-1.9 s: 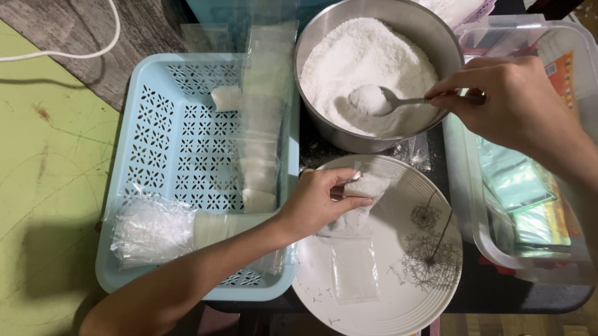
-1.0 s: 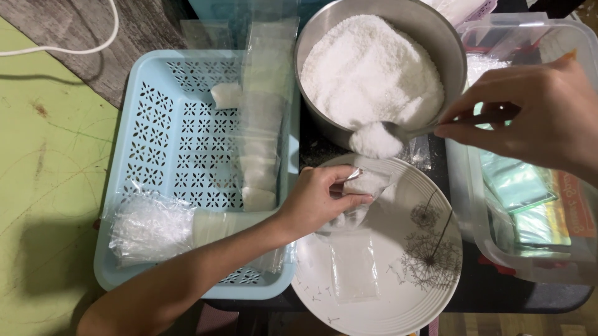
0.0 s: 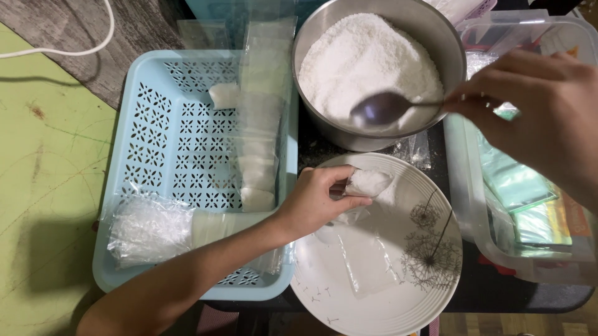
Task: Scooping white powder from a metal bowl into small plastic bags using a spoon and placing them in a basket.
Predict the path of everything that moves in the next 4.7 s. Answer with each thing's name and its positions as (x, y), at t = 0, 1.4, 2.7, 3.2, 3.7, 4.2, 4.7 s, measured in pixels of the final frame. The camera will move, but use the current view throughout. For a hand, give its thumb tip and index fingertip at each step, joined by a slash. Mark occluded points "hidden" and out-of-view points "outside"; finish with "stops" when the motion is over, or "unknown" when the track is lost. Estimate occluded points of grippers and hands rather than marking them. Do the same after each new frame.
metal spoon: (417, 105) (431, 146) (427, 122) (430, 103) stops
small clear plastic bag: (364, 193) (365, 198) (364, 204) (361, 201) (358, 183) (370, 172) (382, 184)
left hand: (372, 205)/(362, 196) (369, 205)/(364, 195) (377, 205)/(379, 186) (359, 174)/(377, 177) (359, 171)/(369, 144) (363, 180)/(369, 167) (376, 204)/(375, 197)
right hand: (441, 104)/(453, 98) (455, 140)/(458, 139) (454, 136)/(462, 130) (401, 154)/(393, 131) (376, 174)/(378, 172) (380, 186)/(382, 150) (423, 149)/(421, 146)

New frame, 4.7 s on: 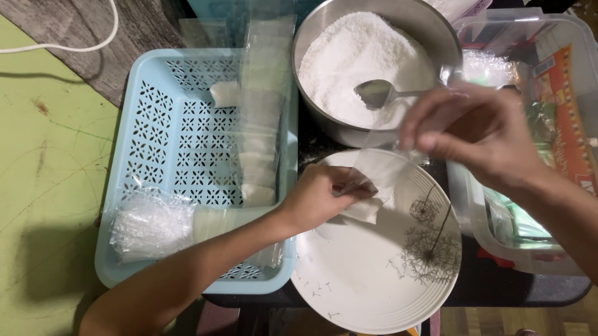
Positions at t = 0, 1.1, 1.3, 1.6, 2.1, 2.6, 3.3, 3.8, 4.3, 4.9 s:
small clear plastic bag: (378, 177) (376, 167) (384, 168) (379, 166) (388, 174) (331, 146) hidden hidden hidden (225, 103)
left hand: (373, 198)/(372, 192) (378, 208)/(379, 196) (372, 197)/(381, 175) (367, 192)/(376, 169) (379, 226)/(382, 168) (258, 93)/(291, 62) (155, 56)/(166, 47) (171, 60)/(181, 53) (209, 71)/(221, 69) (254, 87)/(270, 93)
right hand: (418, 140)/(416, 138) (418, 107)/(397, 157) (441, 74)/(407, 114) (390, 152)/(377, 146) (405, 181)/(396, 197) (345, 115)/(337, 128) (218, 46)/(223, 49) (244, 108)/(240, 107) (265, 191)/(260, 186) (275, 161)/(260, 178)

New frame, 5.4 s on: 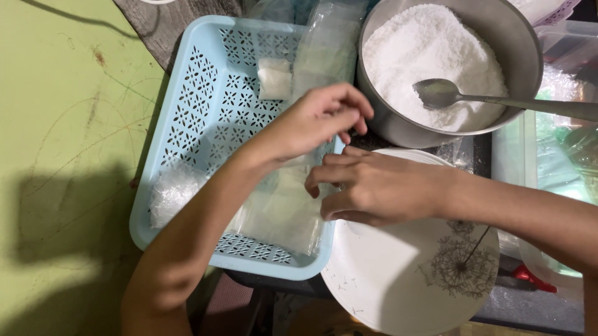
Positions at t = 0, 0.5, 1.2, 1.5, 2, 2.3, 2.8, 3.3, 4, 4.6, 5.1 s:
small clear plastic bag: hidden (302, 206) (365, 214) (367, 219) (363, 222) (363, 222) (355, 220) (377, 190) (377, 168) (405, 185) (392, 193)
small clear plastic bag: hidden hidden hidden (414, 216) (431, 221) (435, 226) (427, 227) (424, 227) (423, 223) (426, 224) (498, 221)
left hand: (357, 119)/(368, 119) (322, 179)/(355, 165) (382, 201)/(400, 185) (400, 194)/(408, 175) (399, 186)/(405, 178) (406, 183)/(401, 166) (337, 204)/(317, 198) (389, 152)/(365, 156) (384, 128)/(363, 106) (394, 156)/(393, 155) (434, 252)/(436, 264)
right hand: (328, 222)/(329, 217) (345, 213)/(338, 210) (408, 223)/(370, 230) (419, 222)/(408, 218) (465, 264)/(439, 248) (407, 226)/(394, 212) (401, 230)/(376, 214) (405, 236)/(387, 224) (417, 235)/(410, 231) (413, 240)/(396, 233) (441, 181)/(394, 165)

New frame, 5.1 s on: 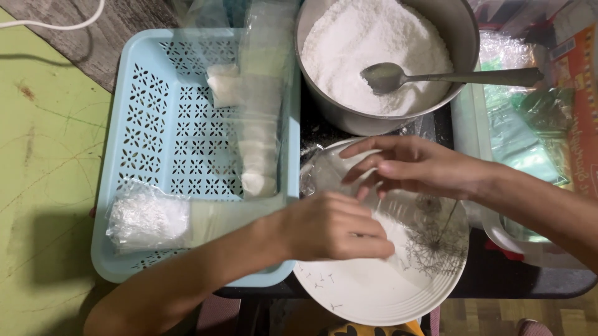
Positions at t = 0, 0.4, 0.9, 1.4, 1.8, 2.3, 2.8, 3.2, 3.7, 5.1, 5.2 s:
metal spoon: (439, 77) (439, 77) (439, 77) (439, 77) (439, 77) (439, 77) (439, 77) (439, 77) (439, 77) (426, 76) (426, 76)
small clear plastic bag: (341, 185) (357, 198) (334, 155) (338, 168) (346, 154) (355, 187) (358, 189) (359, 189) (364, 186) (357, 189) (357, 189)
small clear plastic bag: (402, 213) (402, 213) (402, 213) (366, 206) (391, 224) (399, 214) stops
left hand: (386, 238)/(388, 249) (380, 219)/(372, 213) (334, 140)/(345, 131) (340, 147)/(353, 136) (346, 149)/(359, 140) (351, 152)/(361, 147) (363, 172)/(365, 149) (368, 177)/(371, 155) (366, 185)/(372, 159) (369, 189)/(367, 170) (368, 187)/(365, 171)
right hand: (378, 167)/(343, 156) (373, 181)/(346, 136) (365, 181)/(352, 144) (374, 226)/(360, 219) (386, 187)/(347, 191) (358, 195)/(353, 172) (374, 164)/(376, 129) (371, 163)/(371, 143) (388, 164)/(383, 149) (438, 85)/(463, 85) (452, 65)/(466, 81)

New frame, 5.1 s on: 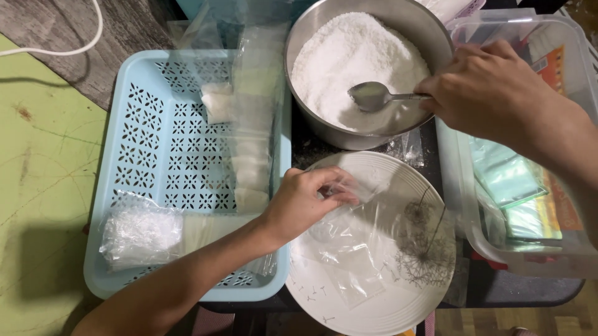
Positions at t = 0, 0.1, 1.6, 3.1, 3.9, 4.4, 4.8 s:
metal spoon: (411, 96) (411, 96) (408, 124) (381, 85) (399, 108) (419, 140) (400, 148)
left hand: (359, 205)/(357, 186) (358, 203)/(355, 187) (357, 201)/(355, 185) (351, 199)/(356, 183) (354, 198)/(357, 182) (353, 201)/(356, 180) (354, 195)/(324, 196)
right hand: (422, 105)/(446, 104) (435, 86)/(449, 101) (434, 116)/(435, 109) (399, 77)/(393, 80) (428, 103)/(425, 97) (440, 128)/(439, 127) (415, 140)/(424, 137)

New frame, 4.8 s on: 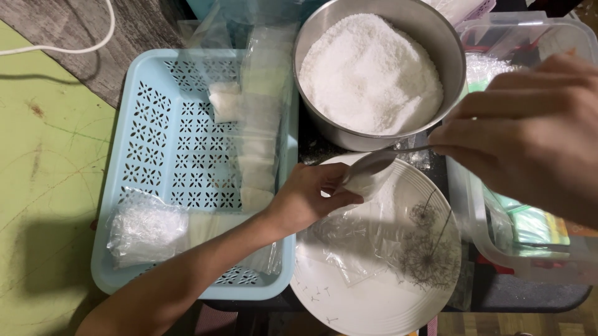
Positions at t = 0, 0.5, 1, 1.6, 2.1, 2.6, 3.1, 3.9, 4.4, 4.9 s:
metal spoon: (411, 150) (418, 65) (401, 88) (421, 119) (415, 153) (424, 77) (400, 93) (434, 138) (407, 154) (416, 76)
left hand: (362, 197)/(333, 196) (362, 201)/(366, 179) (361, 200)/(366, 181) (361, 200)/(366, 179) (362, 203)/(359, 188) (362, 203)/(365, 182) (360, 202)/(365, 185) (361, 203)/(363, 183) (364, 199)/(359, 187) (361, 200)/(360, 194)
right hand: (427, 143)/(436, 140) (439, 51)/(425, 56) (434, 85)/(420, 82) (447, 114)/(445, 105) (431, 144)/(432, 140) (445, 67)/(445, 69) (430, 90)/(418, 87) (461, 130)/(448, 124) (428, 149)/(431, 153) (463, 72)/(436, 75)

